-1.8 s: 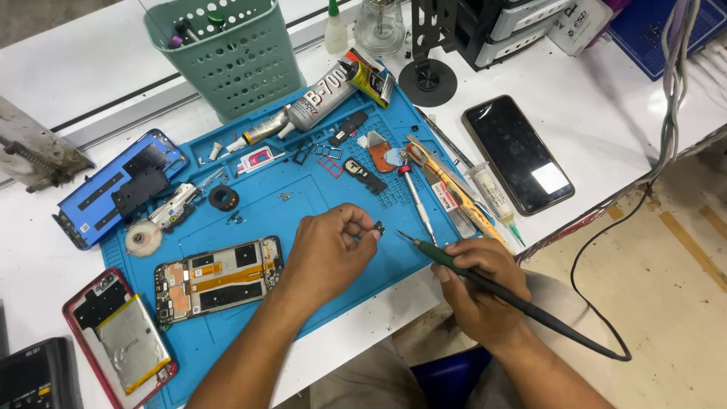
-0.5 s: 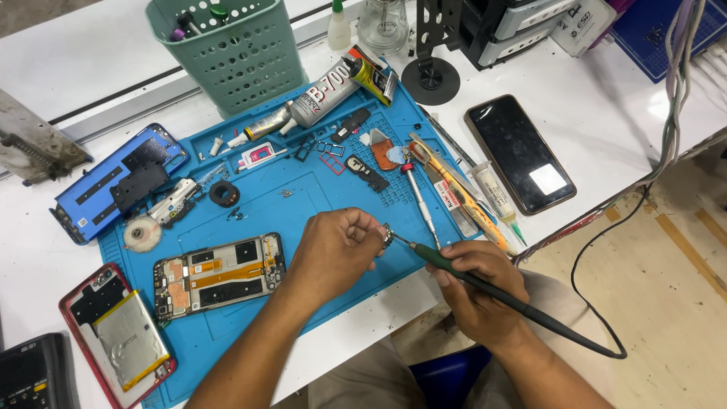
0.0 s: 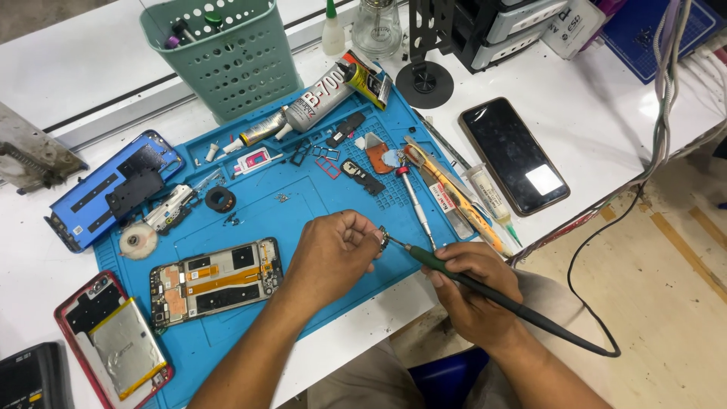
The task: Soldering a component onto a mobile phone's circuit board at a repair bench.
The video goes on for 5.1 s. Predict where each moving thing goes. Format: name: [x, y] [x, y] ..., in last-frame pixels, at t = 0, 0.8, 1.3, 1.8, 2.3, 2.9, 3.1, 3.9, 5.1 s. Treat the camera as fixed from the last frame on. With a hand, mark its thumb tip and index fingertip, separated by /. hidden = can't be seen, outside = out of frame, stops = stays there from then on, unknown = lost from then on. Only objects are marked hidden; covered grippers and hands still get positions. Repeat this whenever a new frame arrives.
green and black soldering iron: [488, 292] [478, 298] [480, 297] [478, 298] [479, 301] [477, 300] [477, 301] [470, 305] [466, 309]
right hand: [433, 276]/[452, 266] [426, 277]/[443, 272] [426, 276]/[443, 268] [426, 277]/[442, 268] [424, 276]/[441, 269] [429, 275]/[443, 271] [430, 276]/[443, 273] [427, 281]/[435, 280] [425, 284]/[430, 283]

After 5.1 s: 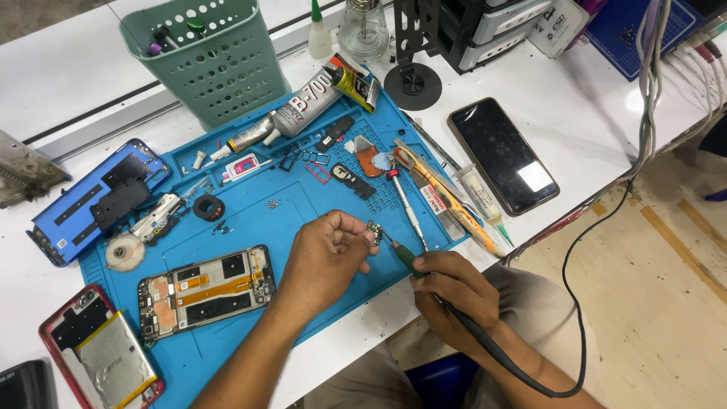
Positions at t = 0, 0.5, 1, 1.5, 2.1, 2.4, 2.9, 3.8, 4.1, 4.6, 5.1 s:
green and black soldering iron: [456, 311] [452, 313] [455, 312] [465, 290] [475, 285] [475, 284] [478, 282] [486, 292] [488, 293] [480, 294] [476, 293]
small green circuit board: [374, 233] [372, 234] [373, 231] [373, 230] [369, 230] [371, 231] [364, 232] [357, 241] [357, 243] [365, 247] [367, 248]
left hand: [370, 240]/[367, 237] [369, 240]/[367, 239] [369, 240]/[367, 235] [371, 239]/[366, 237] [368, 237]/[363, 236] [371, 240]/[366, 235] [364, 247]/[351, 226] [353, 257]/[354, 231] [357, 253]/[353, 241] [364, 255]/[353, 261] [363, 256]/[356, 265]
right hand: [415, 287]/[419, 286] [412, 284]/[416, 286] [419, 287]/[422, 287] [426, 272]/[439, 270] [432, 267]/[449, 261] [432, 265]/[452, 260] [436, 264]/[454, 257] [435, 269]/[454, 260] [430, 274]/[451, 264] [416, 275]/[433, 268] [413, 278]/[431, 267]

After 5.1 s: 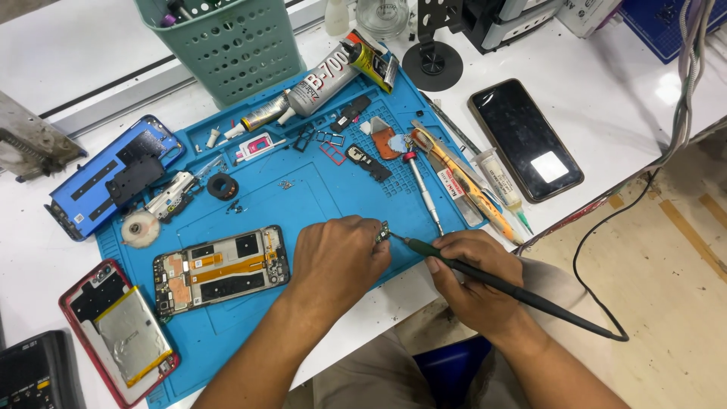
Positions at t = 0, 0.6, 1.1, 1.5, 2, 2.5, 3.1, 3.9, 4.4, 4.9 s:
green and black soldering iron: [493, 281] [489, 284] [490, 284] [489, 282] [492, 286] [492, 286] [489, 290] [483, 292] [484, 290] [491, 289]
left hand: [377, 240]/[370, 250] [381, 244]/[374, 244] [382, 245]/[383, 227] [378, 247]/[379, 225] [380, 249]/[376, 234] [381, 249]/[377, 235] [382, 250]/[377, 238] [385, 248]/[373, 231] stops

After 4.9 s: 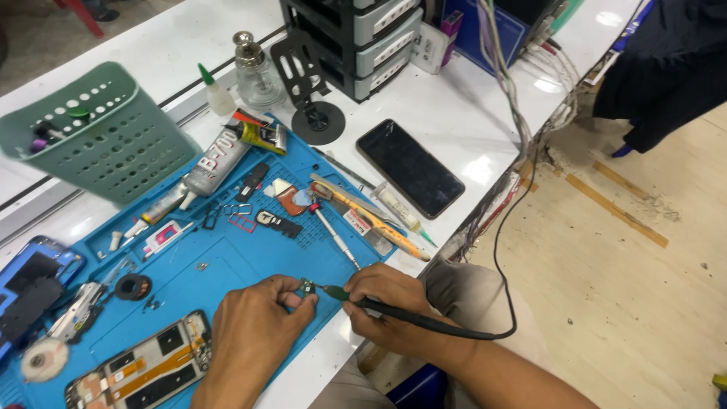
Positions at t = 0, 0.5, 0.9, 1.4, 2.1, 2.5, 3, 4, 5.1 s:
green and black soldering iron: [402, 315] [404, 316] [405, 322] [405, 321] [394, 333] [414, 293] [415, 279] stops
left hand: [309, 302]/[293, 295] [302, 304]/[296, 297] [301, 305]/[292, 292] [300, 303]/[293, 291] [299, 303]/[291, 289] [284, 305]/[295, 282] stops
right hand: [347, 309]/[354, 300] [345, 310]/[353, 298] [345, 314]/[353, 303] [348, 313]/[356, 301] [346, 318]/[349, 312] [356, 299]/[365, 286] [353, 289]/[369, 280] stops

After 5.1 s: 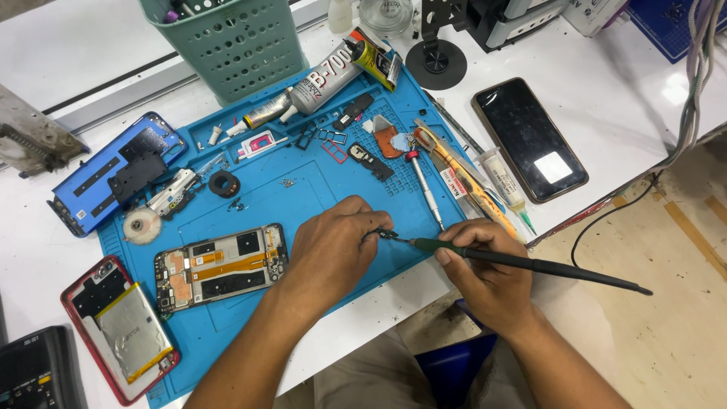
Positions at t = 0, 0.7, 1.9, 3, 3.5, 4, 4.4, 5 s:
green and black soldering iron: [513, 261] [508, 277] [512, 260] [514, 262] [526, 263] stops
left hand: [368, 237]/[386, 228] [369, 236]/[384, 222] [369, 238]/[387, 224] [370, 237]/[387, 225] [375, 244]/[384, 227] [365, 222]/[368, 216] [260, 169]/[259, 161] [263, 184]/[264, 183]
right hand: [439, 247]/[456, 245] [438, 254]/[453, 252] [440, 249]/[454, 246] [444, 249]/[459, 248] [455, 251]/[474, 253] [463, 261]/[480, 256] stops

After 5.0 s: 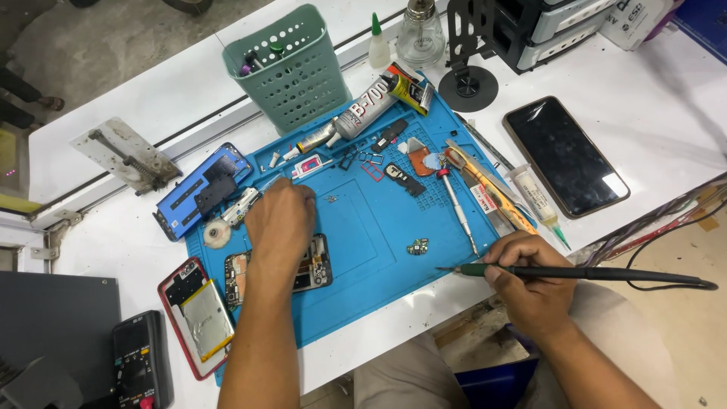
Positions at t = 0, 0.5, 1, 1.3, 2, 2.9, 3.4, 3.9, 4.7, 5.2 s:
green and black soldering iron: [557, 273] [560, 274] [582, 274] [537, 269] [528, 277] [536, 280] [532, 283] [530, 284] stops
left hand: [307, 202]/[309, 201] [302, 196]/[296, 203] [398, 226]/[398, 224] [454, 272]/[456, 259] [453, 269]/[454, 261] [449, 261]/[446, 250] [458, 254]/[460, 249] [453, 258]/[454, 259] [444, 247]/[457, 227] [455, 253]/[453, 251]
right hand: [492, 272]/[505, 269] [491, 273]/[503, 269] [534, 256]/[543, 241] [493, 266]/[482, 234] [475, 261]/[474, 251] [485, 254]/[479, 246] stops

